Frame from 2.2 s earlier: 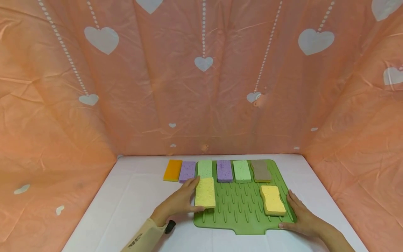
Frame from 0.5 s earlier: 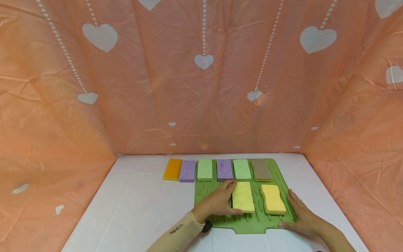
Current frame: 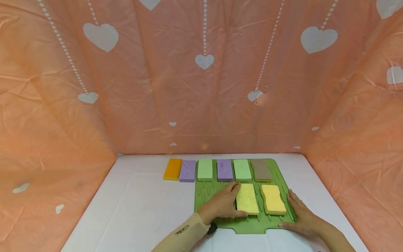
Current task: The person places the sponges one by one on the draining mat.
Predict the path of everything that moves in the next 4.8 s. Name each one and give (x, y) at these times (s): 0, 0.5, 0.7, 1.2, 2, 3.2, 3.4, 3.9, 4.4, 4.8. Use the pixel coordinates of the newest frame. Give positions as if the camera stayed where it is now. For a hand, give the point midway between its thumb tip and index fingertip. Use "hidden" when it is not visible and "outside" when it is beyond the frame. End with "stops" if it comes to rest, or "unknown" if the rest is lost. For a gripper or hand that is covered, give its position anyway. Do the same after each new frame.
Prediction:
left hand: (242, 198) (243, 200) (243, 199) (245, 199) (242, 199) (204, 182) (198, 181) (185, 175) (178, 170) (174, 169)

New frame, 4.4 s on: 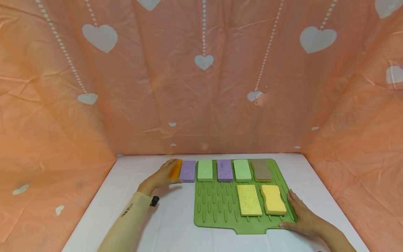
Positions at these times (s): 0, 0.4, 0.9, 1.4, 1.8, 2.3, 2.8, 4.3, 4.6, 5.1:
orange sponge: (176, 169) (176, 169) (176, 169) (174, 168) (173, 169) (173, 170) (172, 172) (179, 177) (185, 178) (198, 182)
left hand: (178, 171) (174, 170) (172, 169) (171, 169) (171, 170) (170, 171) (170, 173) (176, 178) (183, 180) (195, 182)

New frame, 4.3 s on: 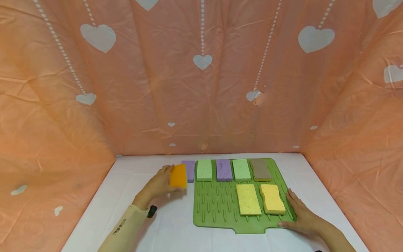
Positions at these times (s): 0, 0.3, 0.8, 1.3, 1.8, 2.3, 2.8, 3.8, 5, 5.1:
orange sponge: (178, 176) (184, 178) (197, 182) (209, 188) (217, 192) (224, 196) (228, 197) stops
left hand: (175, 178) (182, 179) (194, 182) (206, 188) (215, 193) (222, 196) (225, 196) (222, 196) (192, 178) (190, 176)

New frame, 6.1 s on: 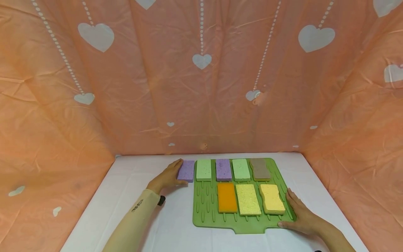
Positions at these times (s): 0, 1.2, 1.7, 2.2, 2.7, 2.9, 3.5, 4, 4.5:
purple sponge: (186, 171) (187, 171) (186, 171) (184, 175) (191, 180) (194, 185) (200, 194) (205, 197) hidden
left hand: (182, 172) (183, 172) (183, 173) (182, 175) (189, 181) (192, 185) (198, 195) (204, 197) unknown

